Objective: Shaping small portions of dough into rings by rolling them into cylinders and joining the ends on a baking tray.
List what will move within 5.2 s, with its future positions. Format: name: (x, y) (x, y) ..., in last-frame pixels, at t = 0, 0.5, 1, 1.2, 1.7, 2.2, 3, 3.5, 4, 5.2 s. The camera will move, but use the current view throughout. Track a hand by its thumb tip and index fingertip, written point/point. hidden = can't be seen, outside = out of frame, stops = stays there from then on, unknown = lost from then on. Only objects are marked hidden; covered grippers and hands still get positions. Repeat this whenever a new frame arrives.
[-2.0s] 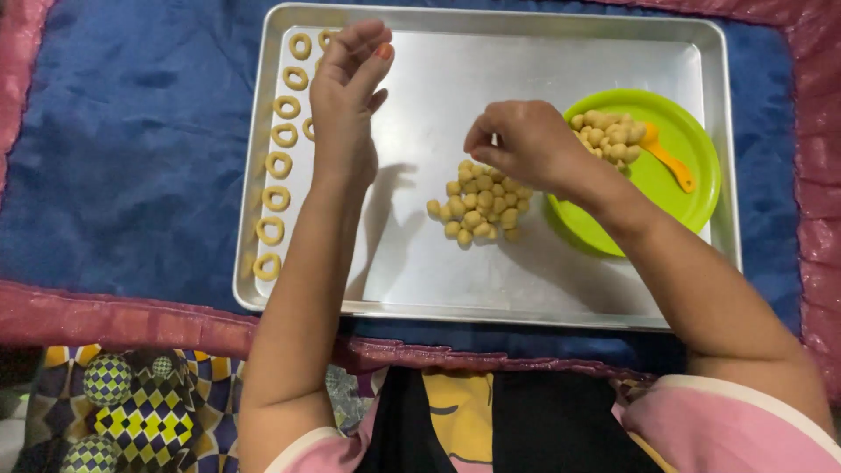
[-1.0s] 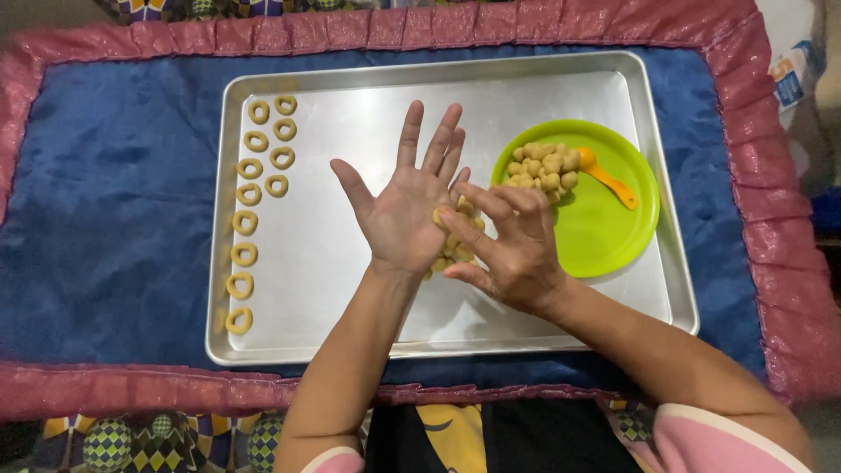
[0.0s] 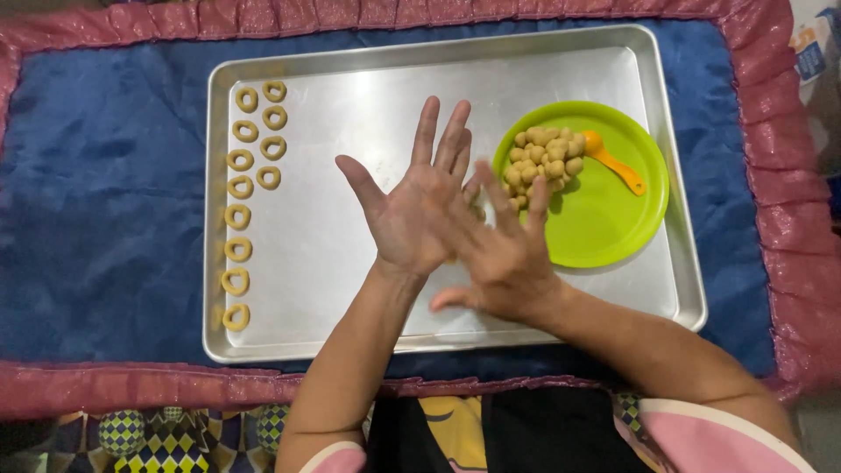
small yellow dough piece: hidden hidden (417, 220) (419, 218) (423, 213) (412, 228) hidden hidden (417, 208) (463, 214)
left hand: (336, 167)/(434, 102) (344, 159)/(441, 110) (348, 157)/(447, 112) (353, 160)/(456, 110) (361, 157)/(464, 116) (363, 151)/(466, 117) (368, 149)/(468, 117) (369, 151)/(471, 115) (363, 149)/(470, 112) (411, 158)/(497, 125)
right hand: (429, 301)/(422, 201) (423, 308)/(413, 213) (423, 328)/(408, 232) (425, 305)/(419, 205) (430, 293)/(421, 199) (426, 324)/(402, 233) (425, 331)/(399, 238) (428, 297)/(407, 205) (426, 291)/(410, 194) (457, 216)/(456, 210)

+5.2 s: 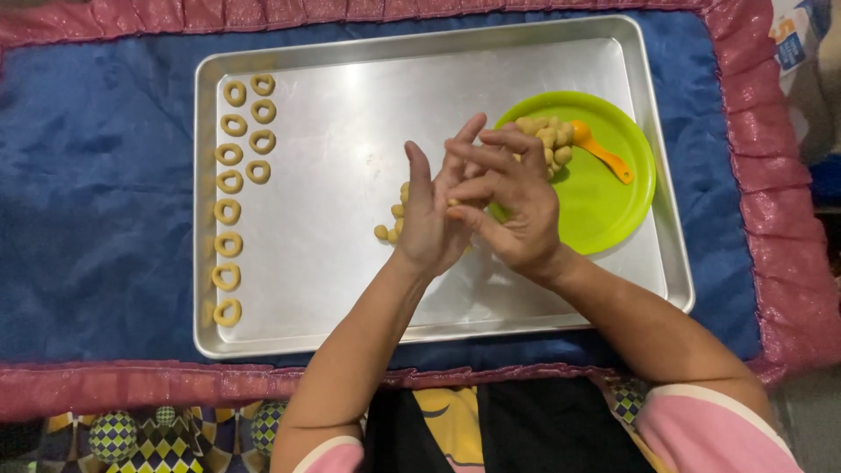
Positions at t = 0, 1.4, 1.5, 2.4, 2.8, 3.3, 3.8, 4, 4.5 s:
small yellow dough piece: (455, 204) (438, 169) (442, 171) (472, 176) (400, 177) (245, 209) (244, 216) stops
left hand: (402, 151)/(487, 118) (422, 139)/(426, 132) (426, 145)/(422, 131) (467, 175)/(464, 160) (405, 180)/(397, 149) (230, 204)/(231, 189) (230, 196)/(223, 183) (218, 158)/(194, 133) (360, 116)/(380, 98)
right hand: (449, 208)/(448, 202) (447, 215)/(445, 181) (457, 201)/(457, 172) (473, 167)/(473, 157) (404, 163)/(408, 153) (257, 194)/(262, 195) (264, 186)/(272, 188) (347, 178)/(341, 179) (423, 220)/(412, 211)

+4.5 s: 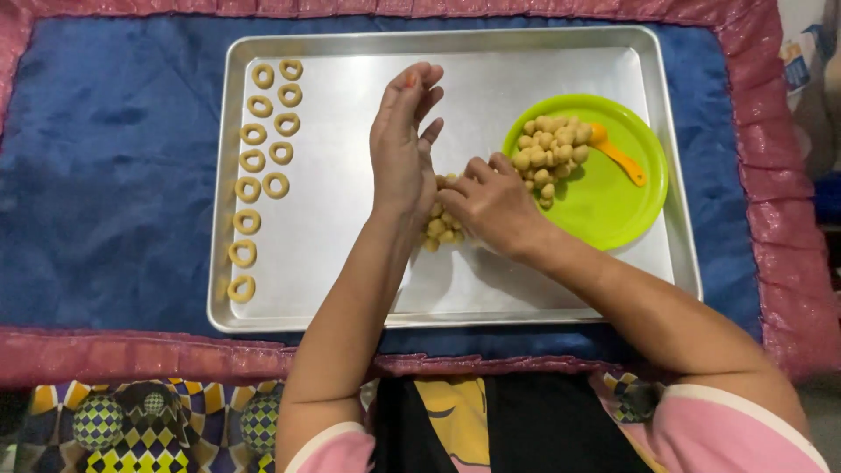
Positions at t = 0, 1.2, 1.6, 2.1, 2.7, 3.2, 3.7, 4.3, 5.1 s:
small yellow dough piece: hidden (456, 176) (427, 198) (427, 206) (455, 193) (434, 200) (467, 201) (461, 208) (430, 214)
left hand: (411, 86)/(430, 72) (351, 134)/(458, 77) (350, 128)/(453, 77) (366, 132)/(470, 85) (371, 136)/(477, 94) (379, 128)/(484, 91) (384, 129)/(490, 98) (383, 132)/(487, 98) (381, 127)/(487, 92)
right hand: (454, 201)/(444, 191) (439, 253)/(455, 153) (427, 300)/(420, 205) (424, 306)/(423, 208) (436, 262)/(451, 155) (431, 305)/(427, 204) (459, 251)/(466, 141) (443, 282)/(440, 177) (435, 320)/(418, 221)

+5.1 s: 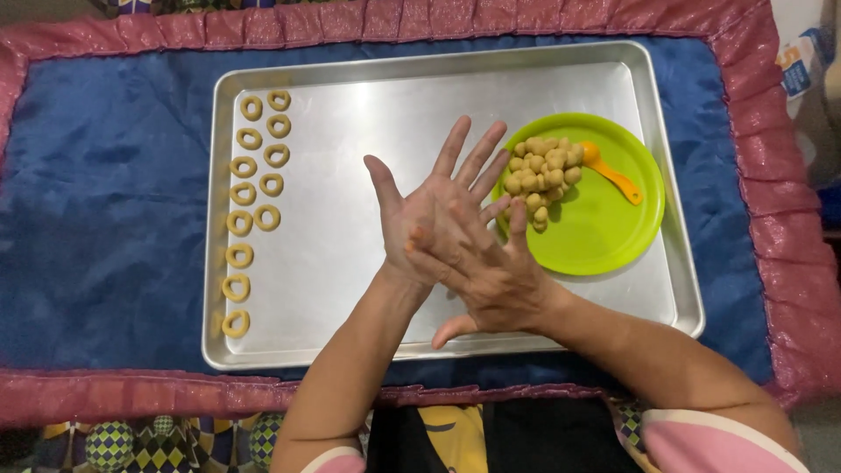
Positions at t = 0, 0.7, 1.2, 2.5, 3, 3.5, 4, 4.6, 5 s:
small yellow dough piece: (415, 240) (444, 223) (467, 223) (482, 188) (489, 197) (467, 192) (276, 226) (260, 238) (264, 243)
left hand: (364, 156)/(466, 118) (363, 160)/(467, 120) (391, 169)/(485, 125) (468, 173)/(461, 161) (479, 190)/(478, 179) (453, 198)/(450, 163) (267, 223)/(259, 204) (255, 233)/(248, 222) (318, 177)/(302, 146)
right hand: (426, 346)/(404, 248) (425, 294)/(423, 194) (446, 240)/(447, 196) (494, 175)/(492, 157) (484, 184)/(484, 172) (460, 183)/(463, 171) (295, 210)/(294, 209) (275, 220)/(285, 229) (423, 189)/(419, 191)

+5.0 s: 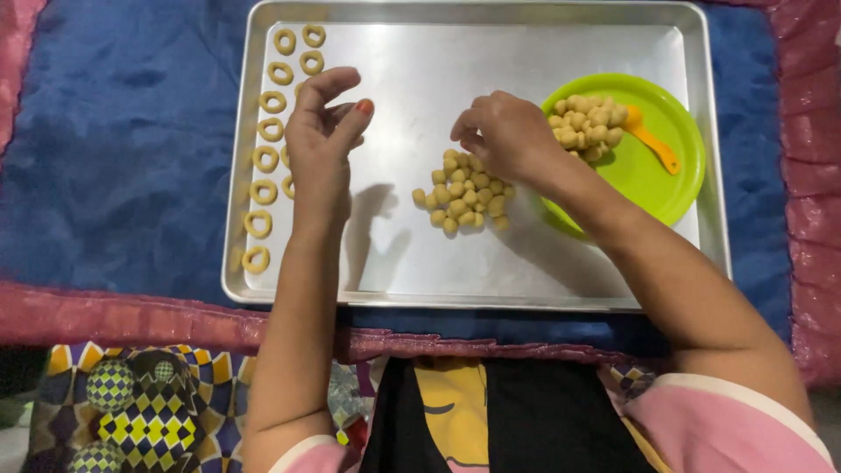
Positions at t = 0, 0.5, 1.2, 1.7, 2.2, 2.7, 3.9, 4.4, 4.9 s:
small yellow dough piece: hidden (478, 157) (475, 168) (473, 175) (470, 180) (467, 186) (471, 162) (481, 163) (470, 158)
left hand: (370, 111)/(354, 76) (382, 90)/(451, 26) (377, 104)/(483, 45) (377, 112)/(479, 55) (384, 109)/(494, 52) (386, 116)/(496, 60) (404, 101)/(517, 60) (402, 103)/(514, 62) (402, 107)/(510, 66)
right hand: (468, 139)/(463, 142) (479, 162)/(478, 150) (460, 245)/(471, 146) (456, 283)/(461, 184) (463, 295)/(456, 198) (463, 298)/(462, 187) (471, 253)/(472, 152) (469, 240)/(473, 140) (462, 259)/(463, 160)

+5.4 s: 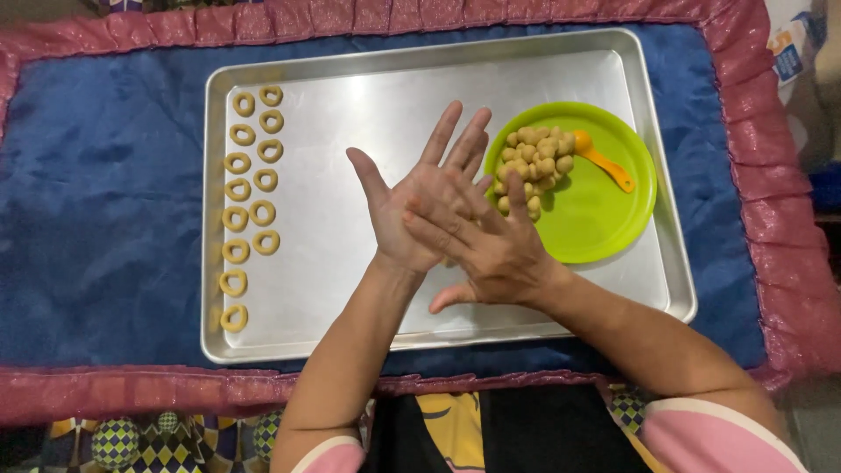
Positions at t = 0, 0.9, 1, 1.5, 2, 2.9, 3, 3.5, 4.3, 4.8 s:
small yellow dough piece: (413, 206) (407, 222) (441, 218) (426, 188) (451, 196) (458, 172) (453, 171) (456, 186) (476, 193) (473, 189)
left hand: (344, 151)/(457, 105) (356, 149)/(460, 106) (357, 153)/(463, 107) (351, 154)/(461, 106) (364, 157)/(474, 110) (444, 142)/(453, 146) (433, 137)/(443, 141) (448, 146)/(439, 156) (474, 186)/(471, 173) (474, 199)/(467, 161)
right hand: (421, 310)/(401, 219) (415, 314)/(399, 226) (425, 279)/(423, 177) (421, 285)/(414, 189) (463, 223)/(462, 149) (468, 191)/(485, 170) (457, 205)/(470, 180) (484, 182)/(481, 167) (478, 183)/(480, 170) (472, 186)/(477, 174)

